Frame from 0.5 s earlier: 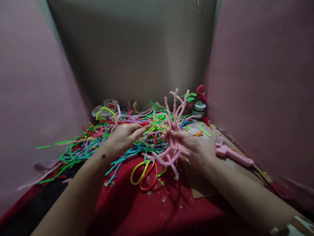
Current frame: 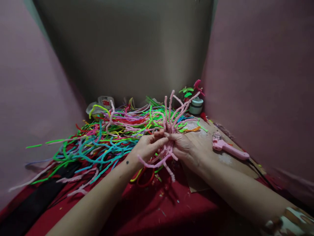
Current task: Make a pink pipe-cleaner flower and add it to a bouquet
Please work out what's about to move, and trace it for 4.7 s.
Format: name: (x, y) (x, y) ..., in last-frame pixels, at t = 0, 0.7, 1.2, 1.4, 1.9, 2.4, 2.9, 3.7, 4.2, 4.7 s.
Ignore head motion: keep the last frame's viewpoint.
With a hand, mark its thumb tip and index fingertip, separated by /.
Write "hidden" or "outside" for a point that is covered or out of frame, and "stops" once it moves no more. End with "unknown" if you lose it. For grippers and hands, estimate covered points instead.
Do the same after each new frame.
bunch of pink pipe cleaners: (168, 137) (170, 138) (164, 145) (162, 153) (147, 162) (150, 146) (152, 145) (154, 137) (150, 153) (150, 157)
single pink pipe cleaner: hidden hidden hidden hidden hidden hidden (147, 126) (171, 109) (156, 144) hidden
left hand: (167, 142)/(166, 146) (177, 151)/(176, 151) (156, 158)/(148, 164) (150, 164)/(144, 171) (136, 164)/(131, 171) (140, 148)/(149, 129) (141, 146)/(148, 130) (144, 142)/(150, 130) (140, 150)/(142, 148) (141, 155)/(145, 146)
right hand: (162, 136)/(163, 129) (168, 124)/(168, 129) (181, 119)/(183, 124) (175, 123)/(179, 131) (164, 131)/(162, 133) (158, 134)/(154, 133) (157, 133)/(155, 135) (183, 110)/(185, 114) (159, 145)/(158, 147) (155, 138)/(154, 139)

